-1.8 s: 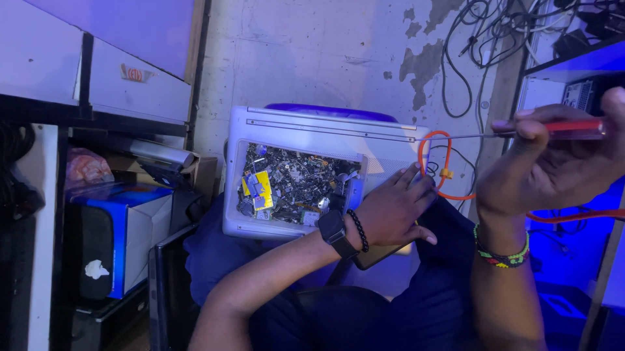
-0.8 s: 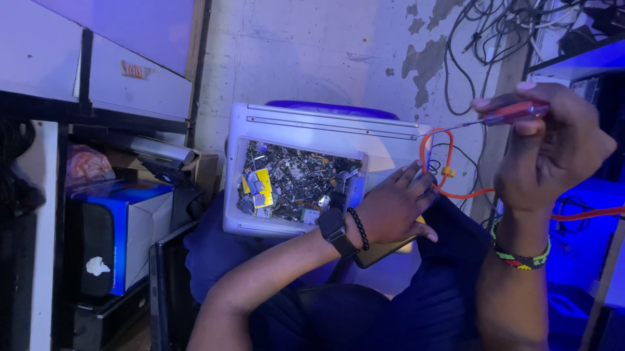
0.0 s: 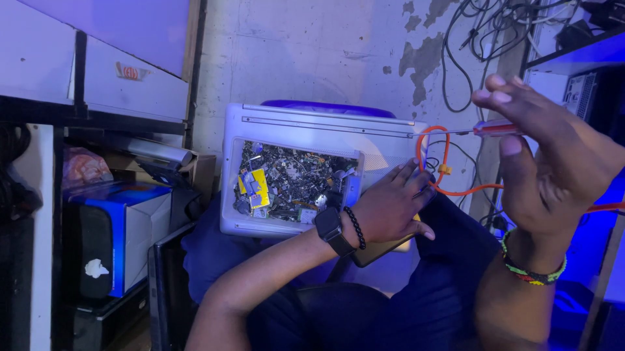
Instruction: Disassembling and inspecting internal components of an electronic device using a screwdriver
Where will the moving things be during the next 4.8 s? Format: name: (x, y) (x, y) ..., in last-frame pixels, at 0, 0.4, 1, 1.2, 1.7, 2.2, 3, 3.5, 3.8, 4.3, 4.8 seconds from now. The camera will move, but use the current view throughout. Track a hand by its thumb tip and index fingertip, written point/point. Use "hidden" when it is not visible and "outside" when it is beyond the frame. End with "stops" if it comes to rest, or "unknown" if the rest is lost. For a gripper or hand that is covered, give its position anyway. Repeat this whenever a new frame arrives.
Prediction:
long screwdriver with red handle: (478, 131) (484, 136) (472, 134) (491, 141) (514, 152) (488, 138) (432, 123) (444, 123) (449, 130) stops
left hand: (435, 237)/(433, 188) (437, 238)/(433, 187) (436, 238)/(433, 187) (436, 238)/(434, 188) (428, 239)/(439, 202) (348, 168)/(369, 145) (304, 179)/(301, 172) (296, 165)/(303, 171) (277, 180)/(300, 178) (290, 167)/(295, 175) (276, 170)/(288, 170)
right hand: (513, 135)/(495, 102) (477, 123)/(516, 97) (447, 135)/(490, 102) (449, 125)/(522, 110) (584, 120)/(571, 144) (573, 111)/(573, 138) (508, 66)/(503, 88) (519, 73)/(518, 95) (521, 82)/(520, 100) (526, 92)/(520, 104) (529, 95)/(525, 102)

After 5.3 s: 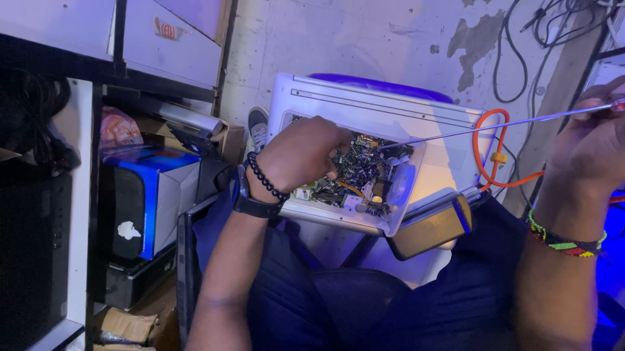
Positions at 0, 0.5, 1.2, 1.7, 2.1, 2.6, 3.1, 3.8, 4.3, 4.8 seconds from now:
long screwdriver with red handle: (518, 122) (518, 120) (516, 121) (516, 120) (515, 120) (515, 121) (516, 120) (514, 119) (529, 113) (538, 115)
left hand: (329, 176)/(342, 151) (314, 154)/(354, 152) (328, 142)/(370, 139) (338, 136)/(368, 141) (349, 154)/(368, 138) (328, 149)/(368, 142) (345, 167)/(368, 130) (310, 152)/(321, 154) (321, 149)/(335, 148) (350, 180)/(361, 181)
right hand: (623, 90)/(617, 108) outside/(614, 101) outside/(613, 96) (618, 90)/(610, 102) (624, 93)/(612, 96) (622, 94)/(610, 99) (620, 88)/(611, 102) (610, 90)/(604, 99) outside (624, 58)/(617, 71)

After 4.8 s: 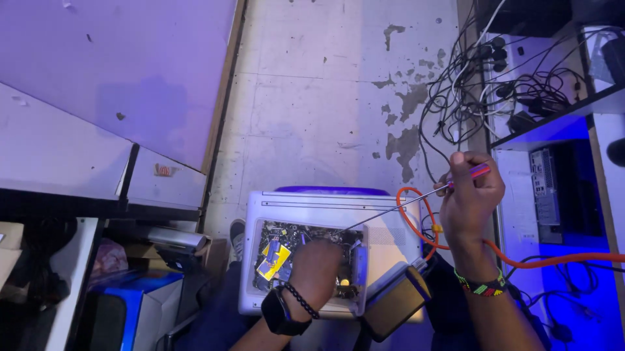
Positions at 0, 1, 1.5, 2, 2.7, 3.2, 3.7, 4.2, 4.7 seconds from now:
long screwdriver with red handle: (430, 193) (430, 202) (432, 203) (432, 202) (432, 202) (438, 204) stops
left hand: (321, 268)/(330, 267) (303, 249)/(312, 249) (288, 253)/(316, 239) (307, 250)/(313, 249) (314, 252)/(326, 242) (321, 252)/(331, 253) (327, 243)/(337, 237) (331, 244)/(336, 250) (335, 241)/(341, 241)
right hand: (458, 154)/(460, 161) (477, 171)/(475, 176) (480, 173)/(483, 187) (482, 172)/(481, 180) (483, 174)/(482, 179) (484, 172)/(486, 175) (487, 171)/(490, 179) (492, 172)/(492, 172) (486, 170)/(489, 174)

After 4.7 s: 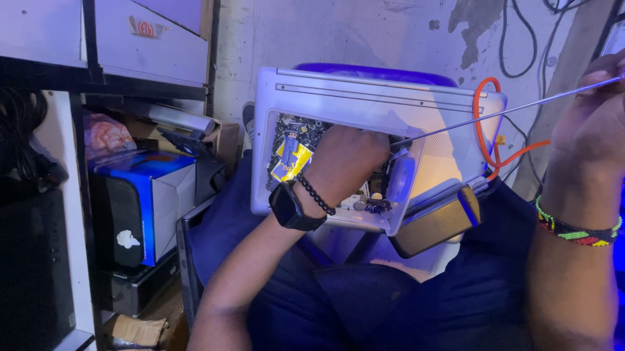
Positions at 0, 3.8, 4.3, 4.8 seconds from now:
long screwdriver with red handle: (522, 106) (554, 95) (589, 90) outside
tiny screw: hidden (370, 87) (364, 96) (465, 78)
left hand: (369, 147)/(377, 147) (367, 99)/(364, 86) (439, 113)/(392, 18) (469, 194)/(493, 156)

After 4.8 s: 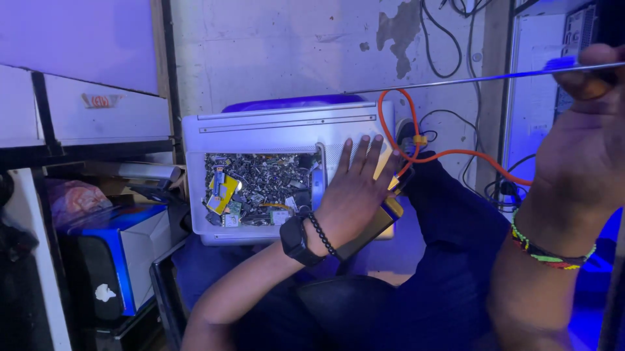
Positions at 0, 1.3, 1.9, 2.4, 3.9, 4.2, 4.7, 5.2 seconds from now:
long screwdriver with red handle: (527, 74) (460, 98) (458, 98) (452, 104) (403, 118) (424, 119) (421, 126) (413, 123)
tiny screw: (345, 93) (364, 118) (364, 117) (362, 118) hidden hidden hidden hidden
left hand: (389, 190)/(397, 153) (378, 187)/(404, 161) (378, 185)/(400, 163) (374, 185)/(398, 160) (366, 130)/(395, 115) (390, 125)/(395, 115) (375, 123)/(402, 114) (363, 128)/(399, 118)
right hand: outside/(621, 51) (441, 82)/(493, 61) (437, 85)/(489, 65) (425, 97)/(480, 73) (436, 102)/(401, 107) (397, 113)/(448, 110) (419, 130)/(460, 112) (453, 115)/(447, 114)

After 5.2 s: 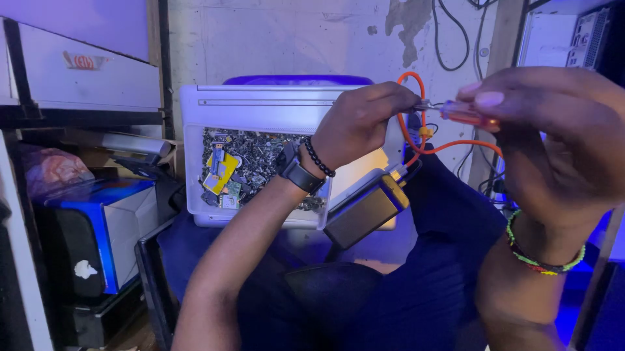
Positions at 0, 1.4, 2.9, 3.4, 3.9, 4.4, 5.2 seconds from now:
long screwdriver with red handle: (449, 110) (461, 98) (422, 78) (371, 77) (374, 84) (377, 98) (376, 97)
left hand: (378, 114)/(420, 106) (381, 114)/(420, 84) (318, 117)/(325, 111) (320, 112)/(331, 97) stops
right hand: (495, 104)/(491, 102) (454, 98)/(475, 81) (445, 72)/(468, 40) (387, 65)/(403, 34) (386, 69)/(389, 56) (408, 86)/(370, 60) (396, 75)/(382, 81)

